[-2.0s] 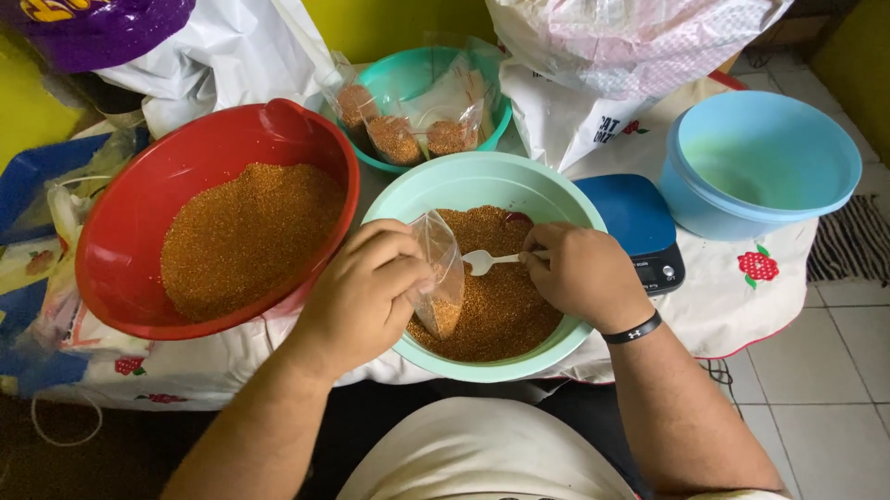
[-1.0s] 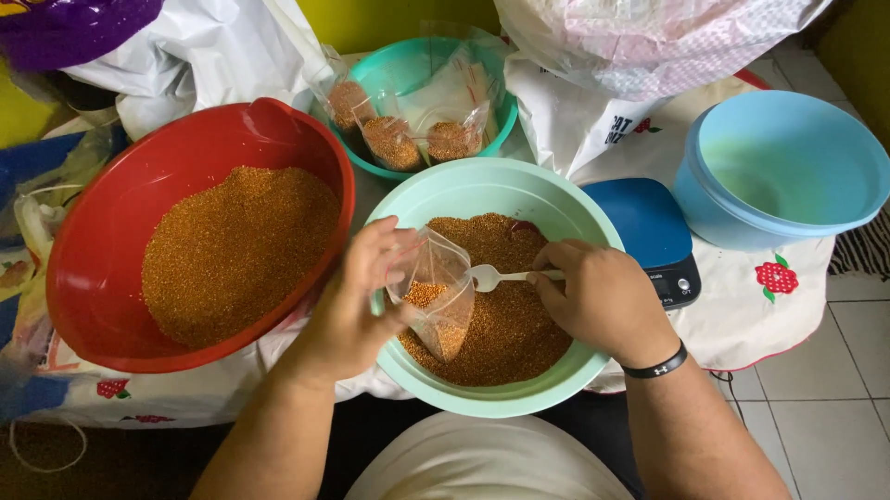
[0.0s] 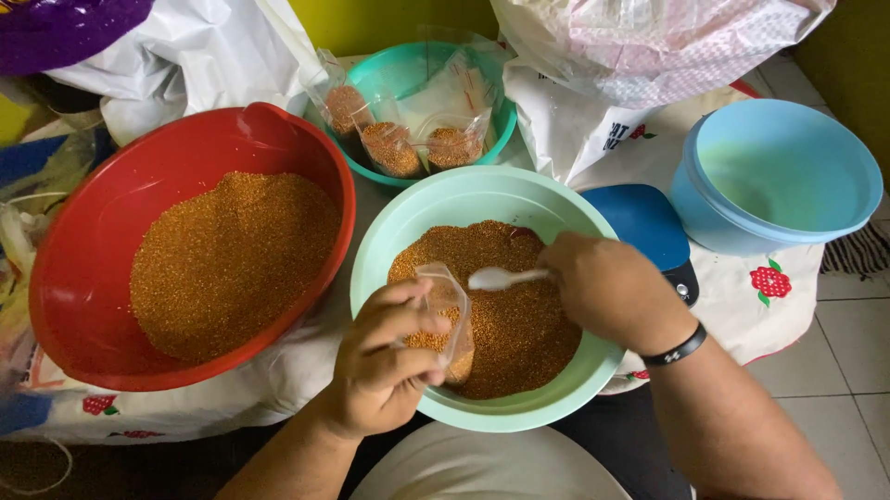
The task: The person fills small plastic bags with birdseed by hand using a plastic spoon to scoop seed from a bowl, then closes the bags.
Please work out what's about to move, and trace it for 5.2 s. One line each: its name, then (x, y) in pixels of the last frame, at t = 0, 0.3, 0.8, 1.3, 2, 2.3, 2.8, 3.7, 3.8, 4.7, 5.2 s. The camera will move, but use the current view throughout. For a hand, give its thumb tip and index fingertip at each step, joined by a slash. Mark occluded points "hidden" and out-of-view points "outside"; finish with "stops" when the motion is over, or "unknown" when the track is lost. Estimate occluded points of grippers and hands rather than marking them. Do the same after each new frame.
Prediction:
small clear plastic bag of birdseed: (448, 324) (444, 324) (445, 327) (444, 317) (456, 316) (449, 325) (418, 283) (403, 272) (403, 274) (383, 280) (395, 266)
white plastic spoon: (509, 278) (466, 209) (458, 228) (451, 258) (460, 233) (471, 231) (472, 228) (453, 230) (452, 244) (448, 272) (463, 278)
left hand: (443, 364)/(440, 361) (446, 373)/(449, 381) (460, 384)/(451, 382) (452, 363)/(450, 368) (460, 348)/(448, 354) (447, 278)/(434, 288) (414, 222)/(402, 226) (379, 203)/(390, 204) (375, 205)/(385, 209) (366, 199)/(370, 212) (373, 197)/(379, 212)
right hand: (565, 269)/(547, 276) (529, 214)/(509, 210) (507, 217)/(497, 227) (492, 241)/(476, 250) (503, 208)/(491, 213) (512, 216)/(508, 228) (513, 215)/(504, 218) (469, 220)/(468, 230) (467, 237)/(467, 244) (452, 243)/(464, 253) (463, 249)/(453, 261)

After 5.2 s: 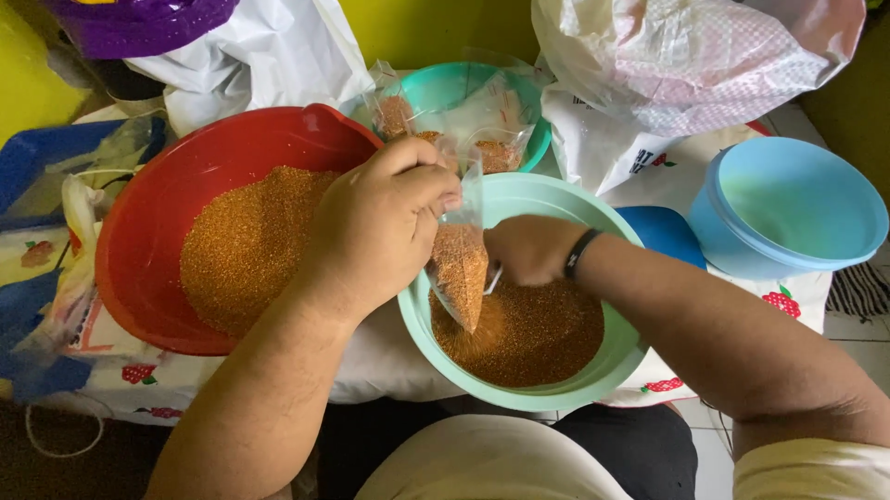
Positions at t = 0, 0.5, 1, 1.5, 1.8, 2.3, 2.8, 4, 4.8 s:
small clear plastic bag of birdseed: (459, 251) (462, 255) (463, 267) (494, 264) (503, 258) (544, 252) (500, 276) (513, 276) (492, 263)
white plastic spoon: (494, 279) (503, 269) (553, 273) (554, 274) (554, 277) (557, 279) (554, 279) (552, 281) (556, 292)
left hand: (447, 189)/(449, 202) (448, 196)/(455, 206) (452, 237)/(459, 251) (481, 284)/(480, 295) (498, 289)/(491, 267) (549, 269)/(558, 237) (522, 223)/(516, 230) (507, 315)/(507, 281) (486, 289)/(485, 291)
right hand: (496, 252)/(486, 263) (519, 246)/(517, 260) (604, 271)/(581, 271) (600, 276)/(584, 270) (600, 278)/(581, 270) (596, 285)/(579, 273) (595, 284)/(582, 273) (592, 282)/(582, 273) (596, 289)/(588, 287)

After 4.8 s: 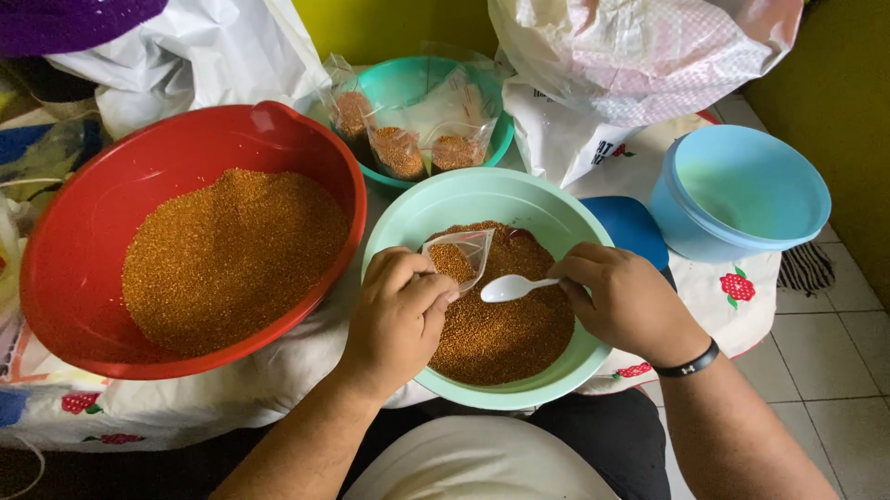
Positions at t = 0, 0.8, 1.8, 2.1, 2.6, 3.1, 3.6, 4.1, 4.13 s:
white plastic spoon: (524, 286) (542, 277) (514, 319) (527, 316) (518, 226) (512, 311) (543, 290) (573, 226) (570, 237)
right hand: (564, 281)/(555, 280) (595, 267)/(569, 269) (546, 313)/(536, 310) (565, 302)/(549, 306) (575, 230)/(561, 228) (548, 305)/(539, 307) (592, 280)/(573, 285) (629, 237)/(610, 229) (621, 245)/(603, 238)

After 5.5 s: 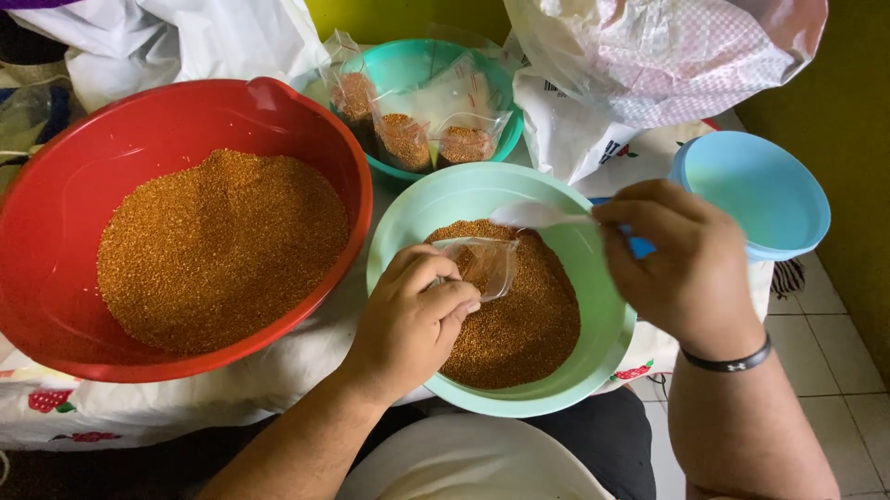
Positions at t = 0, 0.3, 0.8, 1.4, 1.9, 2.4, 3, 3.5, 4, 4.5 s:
white plastic spoon: (548, 217) (543, 287) (534, 319) (582, 239) (531, 322) (569, 279) (526, 264) (524, 295) (521, 325) (531, 280)
right hand: (606, 220)/(596, 216) (584, 282)/(568, 281) (572, 306)/(548, 309) (640, 248)/(620, 248) (568, 319)/(555, 313) (637, 281)/(613, 282) (569, 269)/(561, 262) (560, 289)/(554, 287) (549, 310)/(543, 313) (572, 281)/(559, 279)

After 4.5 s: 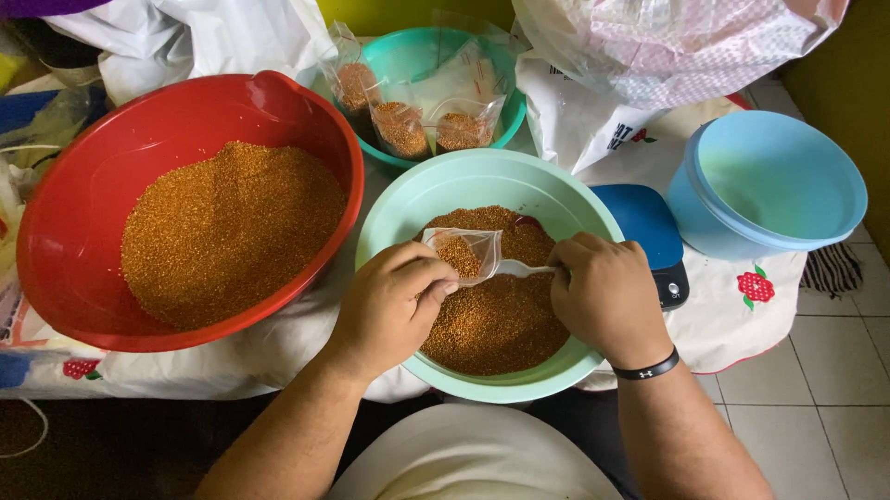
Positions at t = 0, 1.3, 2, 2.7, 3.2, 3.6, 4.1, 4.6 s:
white plastic spoon: (523, 269) (506, 295) (506, 289) (508, 306) (527, 235) (550, 267) (495, 314) (540, 252)
right hand: (564, 270)/(551, 269) (544, 286)/(537, 284) (543, 285)/(535, 280) (543, 293)/(530, 290) (578, 237)/(568, 231) (618, 273)/(595, 263) (534, 306)/(526, 304) (598, 253)/(592, 248)

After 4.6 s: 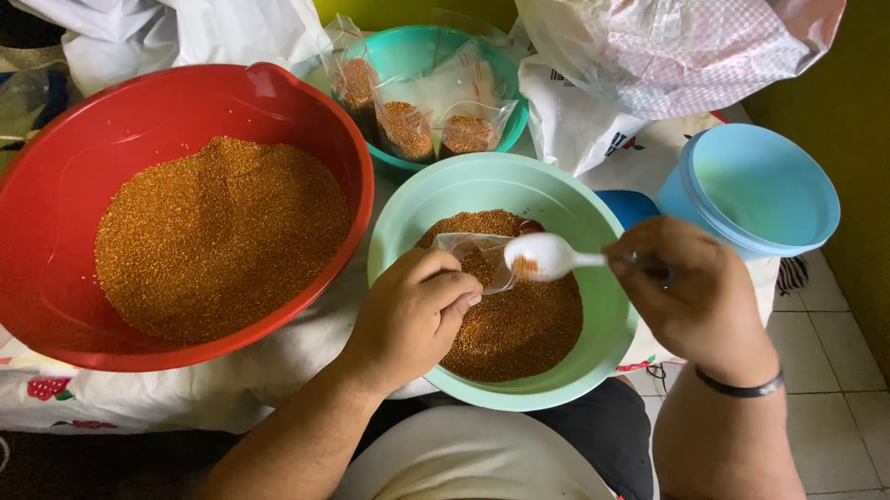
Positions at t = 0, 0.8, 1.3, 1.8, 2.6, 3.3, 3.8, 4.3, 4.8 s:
white plastic spoon: (562, 258) (572, 282) (539, 318) (533, 237) (531, 318) (593, 229) (530, 307) (552, 248) (544, 312)
right hand: (620, 260)/(616, 255) (622, 281)/(612, 276) (576, 302)/(564, 308) (588, 228)/(582, 225) (560, 300)/(557, 308) (655, 242)/(639, 238) (573, 299)/(562, 293) (611, 249)/(606, 241) (592, 301)/(579, 303)

